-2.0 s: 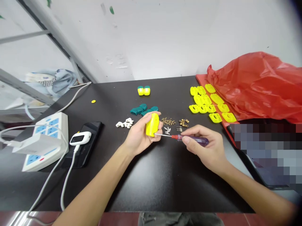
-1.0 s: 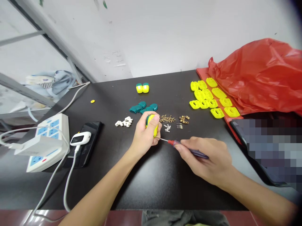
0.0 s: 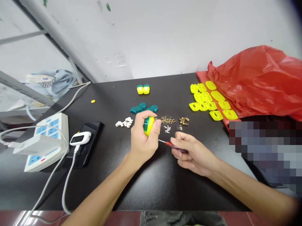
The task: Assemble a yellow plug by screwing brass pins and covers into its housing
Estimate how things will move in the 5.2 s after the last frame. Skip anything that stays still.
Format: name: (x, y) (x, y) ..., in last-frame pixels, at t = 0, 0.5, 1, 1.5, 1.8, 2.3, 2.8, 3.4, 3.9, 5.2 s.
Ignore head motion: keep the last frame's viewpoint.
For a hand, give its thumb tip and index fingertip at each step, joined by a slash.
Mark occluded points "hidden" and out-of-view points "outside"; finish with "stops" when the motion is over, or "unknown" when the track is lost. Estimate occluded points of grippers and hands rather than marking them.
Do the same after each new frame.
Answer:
yellow and green plug: (149, 127) (150, 124) (152, 128) (150, 125) (152, 127) (151, 128) (150, 125) (154, 127) (150, 137) (152, 132)
purple and red screwdriver: (176, 147) (174, 146) (176, 148) (179, 146) (177, 151) (177, 150) (179, 146) (180, 152) (179, 152) (178, 151)
left hand: (159, 122)/(156, 118) (160, 118)/(157, 121) (161, 123)/(159, 121) (161, 119)/(157, 120) (164, 119)/(160, 123) (162, 125)/(159, 122) (161, 119)/(157, 121) (163, 120)/(161, 122) (160, 139)/(157, 127) (160, 130)/(158, 124)
right hand: (170, 138)/(182, 145) (174, 150)/(176, 157) (172, 139)/(183, 146) (175, 145)/(179, 146) (176, 154)/(175, 159) (170, 147)/(180, 153) (175, 147)/(181, 146) (176, 152)/(177, 158) (172, 142)/(181, 149) (172, 144)/(184, 148)

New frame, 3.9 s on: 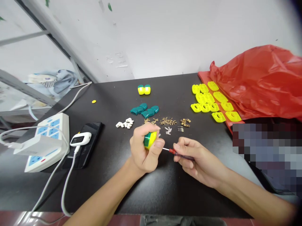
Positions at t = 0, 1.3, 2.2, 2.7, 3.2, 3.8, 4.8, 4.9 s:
yellow and green plug: (151, 140) (152, 134) (154, 128) (153, 131) (153, 129) (154, 130) stops
left hand: (160, 142)/(158, 129) (161, 132)/(159, 126) (164, 122)/(161, 124) (162, 128)/(158, 124) (163, 126)/(158, 121) (167, 127)/(160, 124) (160, 118)/(159, 121) (162, 119)/(159, 121)
right hand: (172, 145)/(182, 151) (172, 146)/(185, 150) (175, 154)/(179, 162) (172, 145)/(186, 151) (177, 154)/(177, 155) (174, 150)/(180, 156) (179, 153)/(178, 156) (179, 153)/(177, 156)

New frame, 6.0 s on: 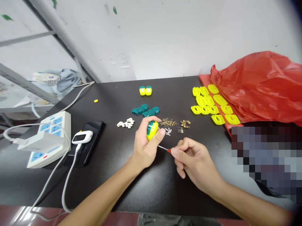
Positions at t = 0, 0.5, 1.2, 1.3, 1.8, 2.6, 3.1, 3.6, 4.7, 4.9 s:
left hand: (165, 130)/(160, 123) (163, 126)/(157, 122) (165, 128)/(160, 126) (165, 128)/(160, 126) (164, 130)/(158, 124) (164, 127)/(159, 124) (166, 131)/(161, 125) (165, 124)/(159, 124) (164, 126)/(157, 122) (163, 121)/(158, 120)
right hand: (172, 149)/(183, 155) (171, 155)/(177, 154) (173, 153)/(179, 163) (172, 150)/(180, 159) (172, 147)/(181, 150) (173, 151)/(181, 162) (172, 145)/(184, 150) (176, 158)/(168, 157) (173, 154)/(178, 149) (174, 153)/(177, 150)

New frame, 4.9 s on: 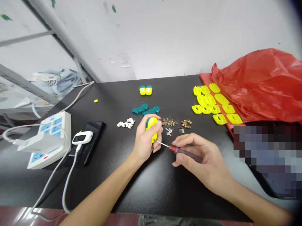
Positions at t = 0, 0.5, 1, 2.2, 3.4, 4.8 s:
yellow and green plug: (152, 128) (155, 132) (159, 133) (154, 127) (150, 132) (148, 139)
purple and red screwdriver: (181, 151) (186, 153) (188, 156) (182, 150) (180, 145) (177, 149)
left hand: (163, 121)/(159, 120) (163, 120)/(163, 122) (167, 123)/(167, 125) (167, 121)/(162, 120) (159, 123)/(155, 123) (156, 126)/(153, 128)
right hand: (175, 154)/(178, 150) (182, 157)/(183, 154) (186, 156)/(185, 159) (180, 155)/(177, 160) (174, 139)/(179, 150) (174, 152)/(174, 152)

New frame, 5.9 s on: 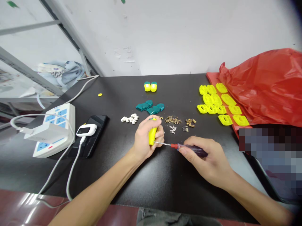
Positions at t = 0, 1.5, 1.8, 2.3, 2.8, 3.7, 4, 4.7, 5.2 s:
yellow and green plug: (152, 132) (155, 133) (154, 134) (154, 133) (155, 133) (153, 133) (158, 136) stops
purple and red screwdriver: (183, 148) (183, 156) (183, 154) (181, 151) (182, 154) (182, 151) (185, 157) (183, 157) (181, 157)
left hand: (164, 121)/(157, 124) (166, 123)/(161, 126) (166, 124)/(160, 128) (167, 127)/(159, 129) (165, 123)/(161, 126) (165, 125)/(159, 127) (169, 127)/(163, 129) (170, 130)/(163, 131) (171, 136)/(163, 136)
right hand: (179, 148)/(189, 159) (181, 160)/(185, 164) (179, 156)/(186, 162) (178, 150)/(185, 150) (179, 153)/(188, 161) (177, 153)/(185, 154) (182, 160)/(185, 167) (175, 156)/(188, 167) (175, 150)/(189, 154)

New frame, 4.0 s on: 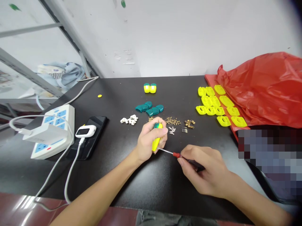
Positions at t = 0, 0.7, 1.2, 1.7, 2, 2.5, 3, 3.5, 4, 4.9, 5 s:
yellow and green plug: (157, 137) (156, 136) (156, 137) (152, 132) (157, 135) stops
purple and red screwdriver: (184, 158) (182, 158) (180, 158) (180, 153) (182, 159) (182, 161) (181, 160) (183, 156) (180, 158) (183, 160) (183, 158)
left hand: (168, 128)/(162, 130) (169, 130)/(162, 132) (169, 136)/(162, 137) (164, 123)/(158, 127) (168, 126)/(163, 129) (170, 130)/(163, 133) (170, 136)/(163, 137) (169, 129)/(162, 131) (169, 127)/(164, 131) (172, 135)/(165, 137) (171, 132)/(165, 134)
right hand: (181, 161)/(184, 167) (174, 157)/(187, 167) (174, 150)/(187, 154) (176, 155)/(182, 158) (179, 160)/(180, 169) (178, 161)/(187, 174) (176, 152)/(189, 160) (177, 157)/(188, 156) (178, 160)/(185, 173) (175, 152)/(189, 157) (176, 152)/(188, 156)

